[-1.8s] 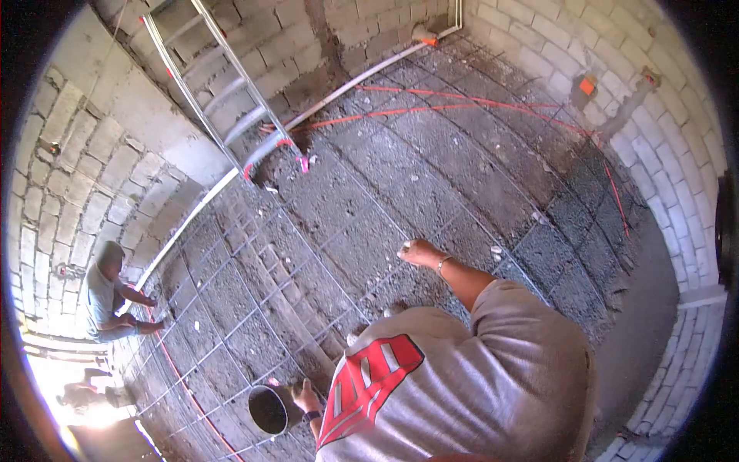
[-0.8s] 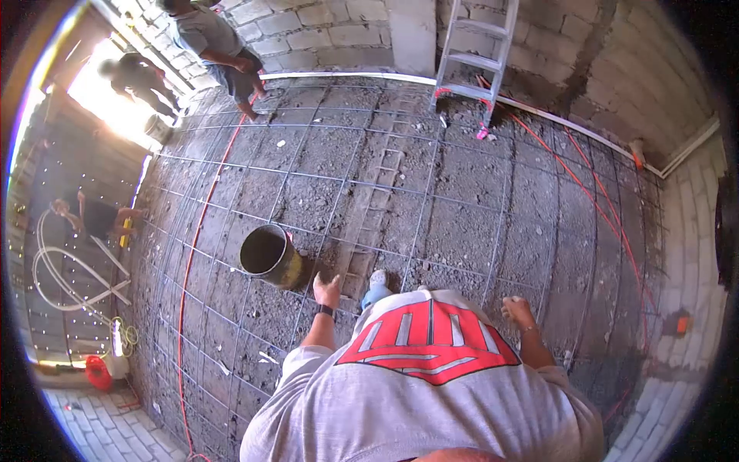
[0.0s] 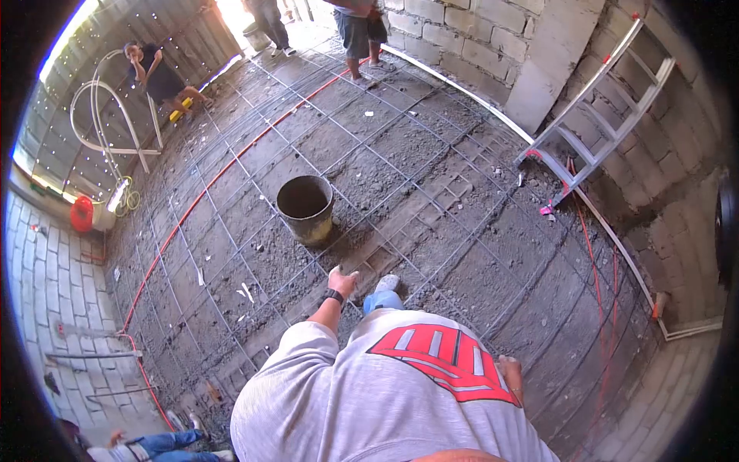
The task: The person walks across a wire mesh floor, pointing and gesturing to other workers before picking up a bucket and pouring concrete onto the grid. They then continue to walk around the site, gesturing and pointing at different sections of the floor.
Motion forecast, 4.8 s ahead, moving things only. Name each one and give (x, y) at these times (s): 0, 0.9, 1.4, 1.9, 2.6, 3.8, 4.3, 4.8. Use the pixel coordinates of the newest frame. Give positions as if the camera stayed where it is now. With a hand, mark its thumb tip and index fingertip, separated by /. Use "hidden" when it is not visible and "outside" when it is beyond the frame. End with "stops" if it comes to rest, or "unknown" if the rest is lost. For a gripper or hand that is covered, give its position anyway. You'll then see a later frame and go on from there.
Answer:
white cement-stained bucket: (256, 37) (256, 37) (256, 37) (256, 37) (211, 208) (246, 318) (246, 422) outside
left hand: (361, 273)/(345, 267) (297, 331)/(285, 336) (271, 357)/(266, 364) (221, 344)/(222, 349) (281, 394)/(288, 401) (335, 436)/(343, 438) (385, 447)/(390, 444) (401, 435)/(403, 432)
right hand: (497, 360)/(501, 364) (437, 235)/(445, 239) (298, 178)/(310, 169) (229, 175)/(240, 174) (191, 192)/(202, 184) (242, 318)/(250, 319) (223, 409)/(227, 409) outside/(250, 460)

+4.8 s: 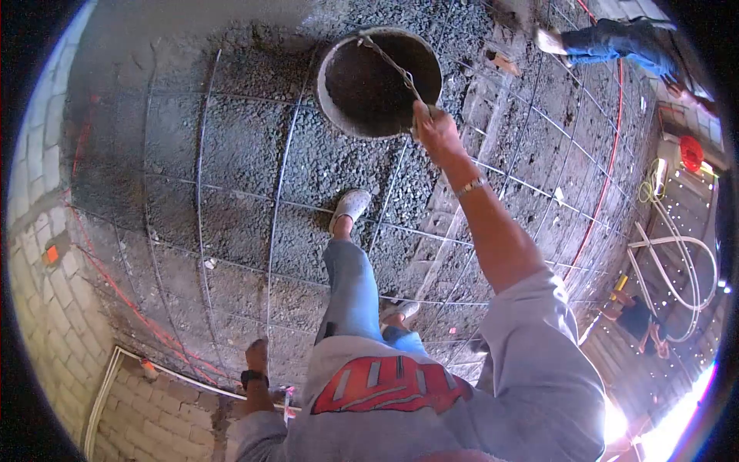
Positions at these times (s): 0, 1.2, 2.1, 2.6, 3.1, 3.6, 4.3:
white cement-stained bucket: (379, 83) (349, 162) stops
left hand: (265, 342)/(267, 343) (311, 372)/(297, 364) (323, 406)/(319, 399) (296, 398)/(303, 394) (344, 395)/(352, 391) (334, 411)/(337, 406) outside
right hand: (415, 100)/(417, 117) (502, 246)/(504, 240) (454, 238)/(450, 219) (342, 293)/(345, 285) (232, 365)/(236, 356) (202, 352)/(199, 349) (175, 420)/(174, 418)

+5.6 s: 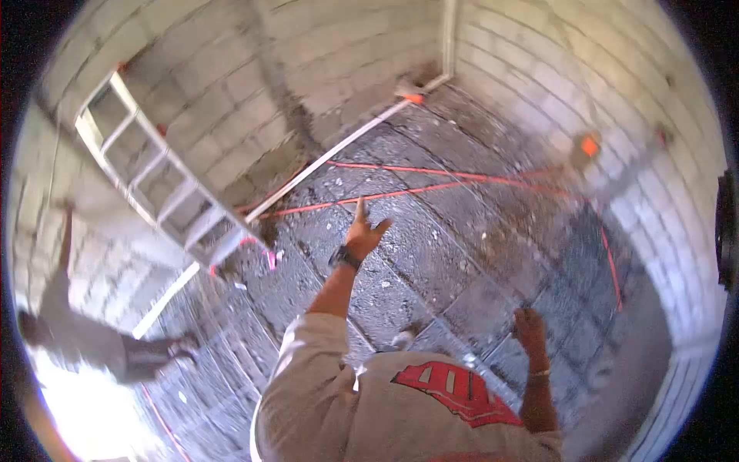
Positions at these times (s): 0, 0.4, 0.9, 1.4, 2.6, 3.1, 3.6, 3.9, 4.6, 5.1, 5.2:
left hand: (385, 225)/(355, 200) (381, 192)/(362, 165) (455, 298)/(451, 280) (530, 317)/(529, 309) outside/(566, 455) outside outside outside outside outside outside
right hand: (513, 326)/(515, 318) (499, 298)/(502, 294) (522, 426)/(514, 432) (390, 444)/(388, 445) outside outside outside outside outside stops

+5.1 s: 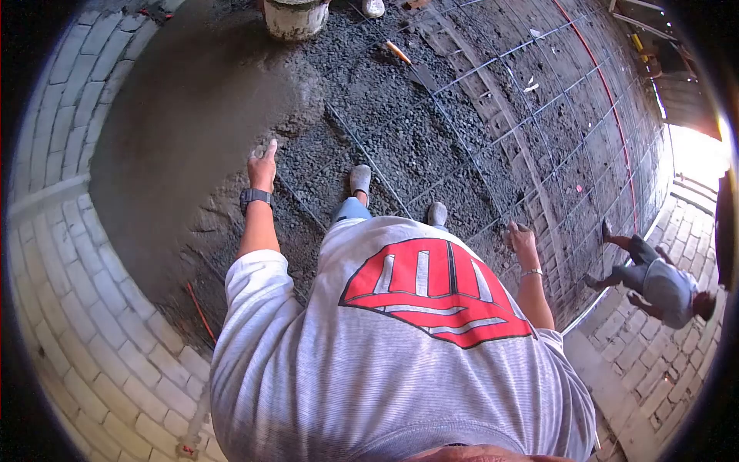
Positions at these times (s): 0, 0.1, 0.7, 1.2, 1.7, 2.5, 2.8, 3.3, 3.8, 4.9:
white cement-stained bucket: (296, 17) (296, 17) (296, 17) (296, 17) (296, 17) (471, 89) (527, 154) (566, 194) (604, 200) (615, 232)
left hand: (274, 141)/(263, 148) (276, 139)/(265, 146) (281, 133)/(271, 138) (275, 123)/(261, 131) (348, 69)/(319, 75) (422, 75)/(416, 77) (500, 83)/(495, 89) (567, 124)/(559, 134) (618, 165)/(605, 167) (653, 229)/(644, 221)
right hand: (511, 222)/(509, 230) (510, 227)/(509, 235) (510, 231)/(507, 238) (510, 228)/(507, 238) (507, 236)/(504, 246) (500, 289)/(496, 298) (517, 299)/(511, 304) (525, 328)/(518, 331) (539, 343)/(532, 343) (540, 356)/(536, 355)

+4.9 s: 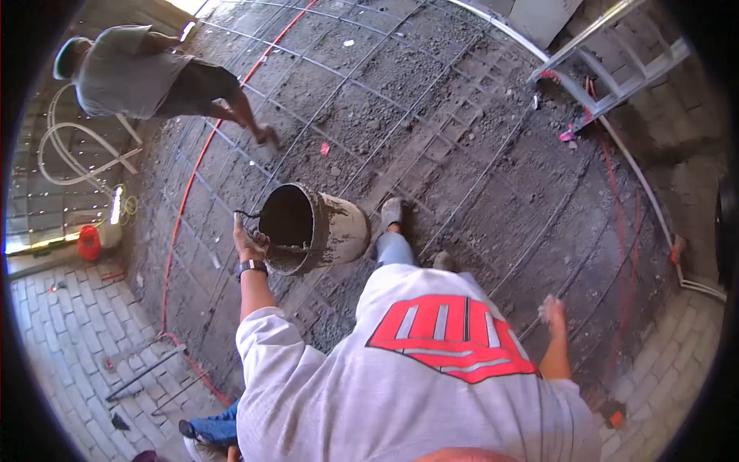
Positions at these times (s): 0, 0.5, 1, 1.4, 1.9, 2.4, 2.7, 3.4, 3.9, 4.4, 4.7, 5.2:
white cement-stained bucket: (312, 229) (316, 116) (345, 111) stops
left hand: (235, 210)/(248, 219) (282, 90)/(285, 100) (325, 109)/(320, 116) (360, 212)/(356, 218) (353, 342)/(346, 348) (363, 377)/(367, 375) (398, 411)/(405, 414) (407, 425)/(416, 427) (393, 423)/(403, 421) (381, 421)/(390, 420) (367, 422)/(376, 420) (355, 422)/(363, 418)
right hand: (549, 295)/(545, 302) (529, 214)/(528, 223) (502, 225)/(502, 232) (544, 240)/(543, 244) (533, 248)/(535, 253) (514, 254)/(520, 253) (478, 293)/(487, 291) (367, 278)/(376, 273) (363, 275)/(375, 267) (364, 301)/(376, 293) (351, 319)/(366, 309) (290, 282)/(307, 264)

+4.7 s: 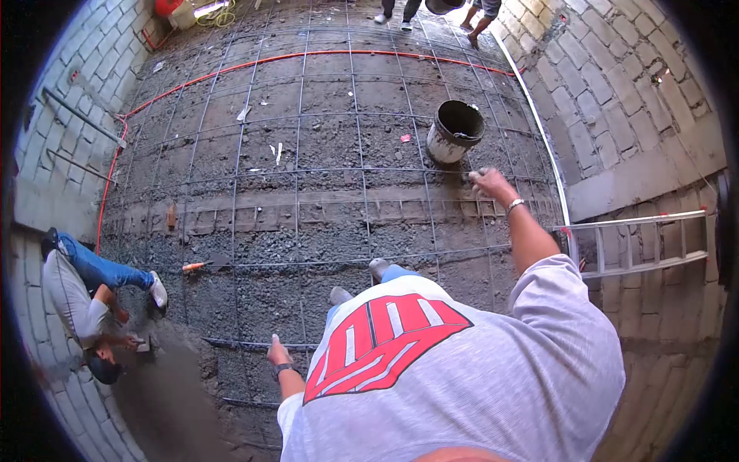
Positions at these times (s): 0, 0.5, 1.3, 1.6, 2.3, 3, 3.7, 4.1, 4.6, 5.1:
gray bucket of concrete: (445, 6) (445, 6) (445, 6) (387, 43) (251, 156) (224, 349) (185, 342) (179, 315) (188, 303) (188, 303)
left hand: (272, 336)/(281, 343) (263, 324)/(267, 332) (365, 111)/(356, 119) (358, 82)/(359, 91) (255, 160)/(252, 168) (244, 379)/(255, 382) (199, 374)/(213, 368) (188, 345)/(203, 341) (203, 332)/(214, 335) (187, 349)/(191, 336)
right hand: (471, 175)/(475, 182) (503, 114)/(509, 121) (448, 57)/(459, 48) (421, 41)/(415, 38) (360, 130)/(348, 118) (243, 303)/(248, 297) (185, 305)/(189, 298) (174, 287)/(176, 280) (189, 267)/(189, 265) (167, 346)/(173, 342)

